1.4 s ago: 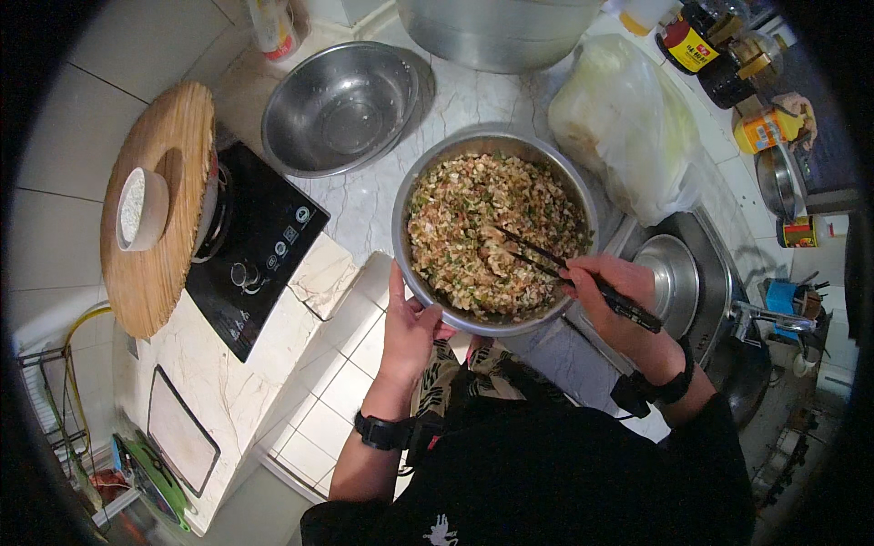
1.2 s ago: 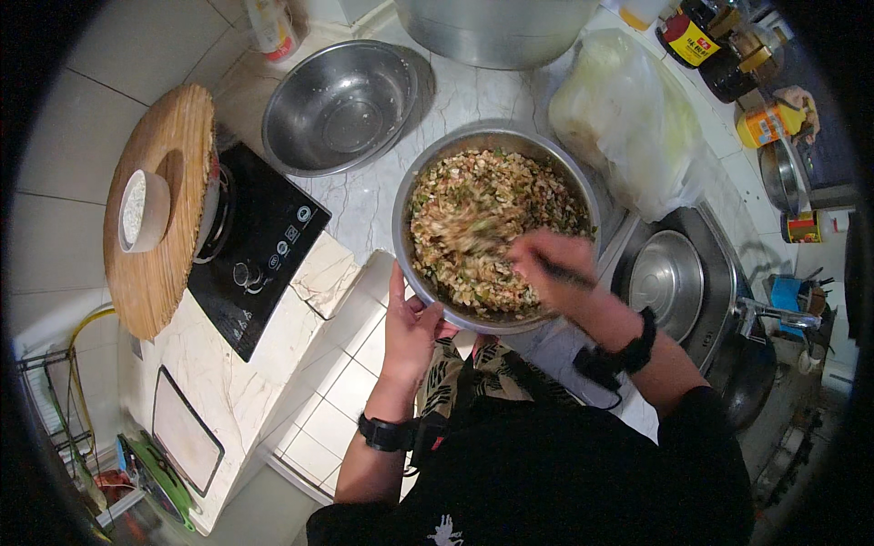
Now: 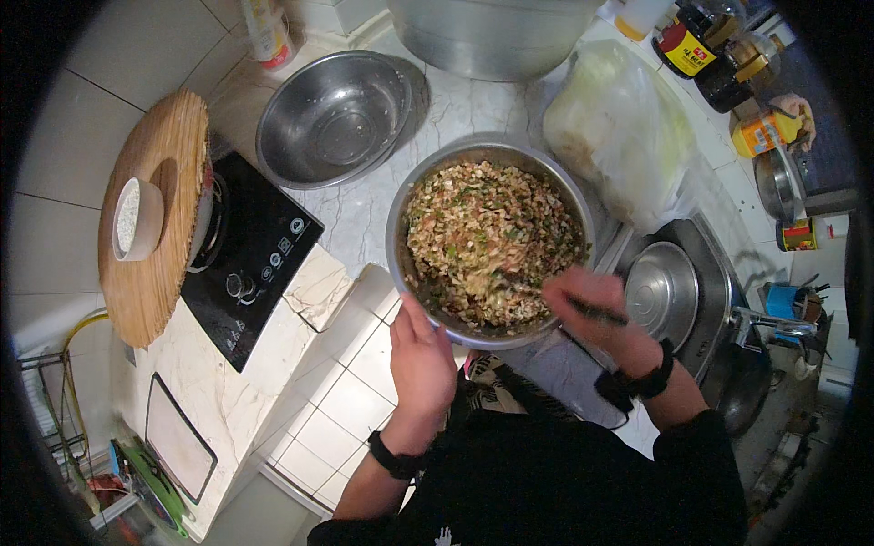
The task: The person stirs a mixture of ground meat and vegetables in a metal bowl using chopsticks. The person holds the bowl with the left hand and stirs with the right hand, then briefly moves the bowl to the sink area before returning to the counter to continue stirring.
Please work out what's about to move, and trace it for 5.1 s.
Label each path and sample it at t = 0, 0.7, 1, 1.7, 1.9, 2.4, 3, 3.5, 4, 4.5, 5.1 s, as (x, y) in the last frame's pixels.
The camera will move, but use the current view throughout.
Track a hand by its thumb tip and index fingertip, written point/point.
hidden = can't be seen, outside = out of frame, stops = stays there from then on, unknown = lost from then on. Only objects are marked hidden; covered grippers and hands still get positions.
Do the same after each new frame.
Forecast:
metal bowl of meat and vegetable filling: (490, 246) (493, 242) (494, 243) (503, 238) (506, 239) (505, 240) (503, 235) (501, 219) (499, 232) stops
pair of black chopsticks: (563, 300) (558, 259) (594, 283) (613, 302) (632, 241) (581, 267) (600, 240) (643, 306) (609, 221) (622, 264) (622, 264)
left hand: (439, 330)/(400, 288) (432, 316)/(391, 278) (414, 292)/(386, 251) (452, 320)/(424, 282) (452, 325)/(424, 284) (449, 322)/(409, 274) (452, 328)/(415, 282) (450, 337)/(424, 297) (449, 335)/(420, 294) (296, 434)/(287, 420) (211, 501)/(213, 500)
right hand: (559, 311)/(559, 309) (537, 281)/(537, 266) (545, 289)/(544, 282) (597, 306)/(595, 297) (589, 253)/(587, 244) (540, 273)/(539, 261) (615, 236)/(597, 253) (725, 247)/(697, 272) (623, 234)/(618, 238) (558, 316)/(558, 302) (191, 395)/(195, 377)

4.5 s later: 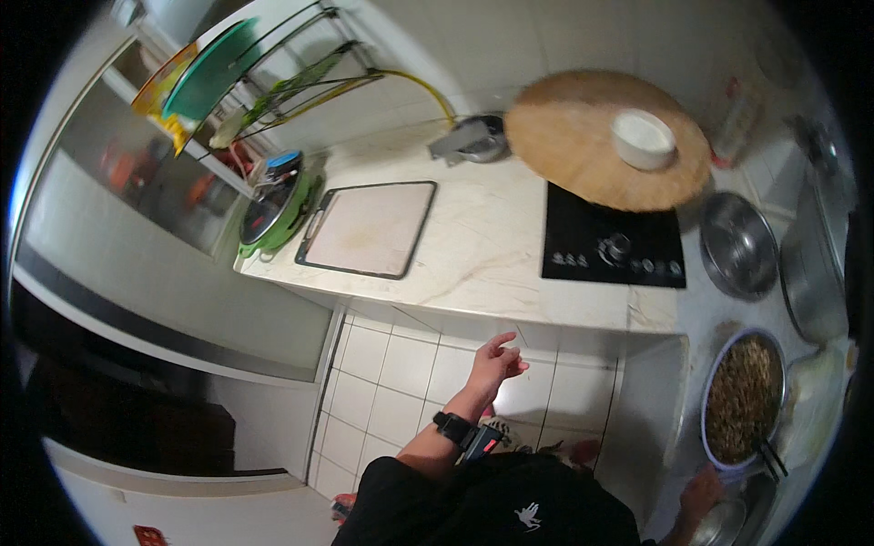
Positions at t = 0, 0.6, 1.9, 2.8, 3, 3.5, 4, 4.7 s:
white cutting board with dark rim: (369, 228) (369, 228) (366, 203) (340, 139) (346, 135) (341, 136) stops
wooden chopstick: (320, 225) (320, 225) (308, 194) (315, 177) (305, 200) (271, 167) (366, 205) (700, 503)
left hand: (517, 350)/(514, 336) (325, 278)/(320, 278) (323, 218)/(327, 222) (330, 185)/(342, 183) (319, 214)/(328, 215) (280, 202)/(285, 193) (344, 242)/(355, 219) (406, 339)/(418, 321)
right hand: (693, 473)/(699, 466) (456, 230)/(468, 227) (452, 192)/(457, 203) (381, 139)/(393, 133) (379, 123)/(395, 121) (378, 140)/(391, 132) (377, 208)/(376, 213) (700, 537)/(697, 519)

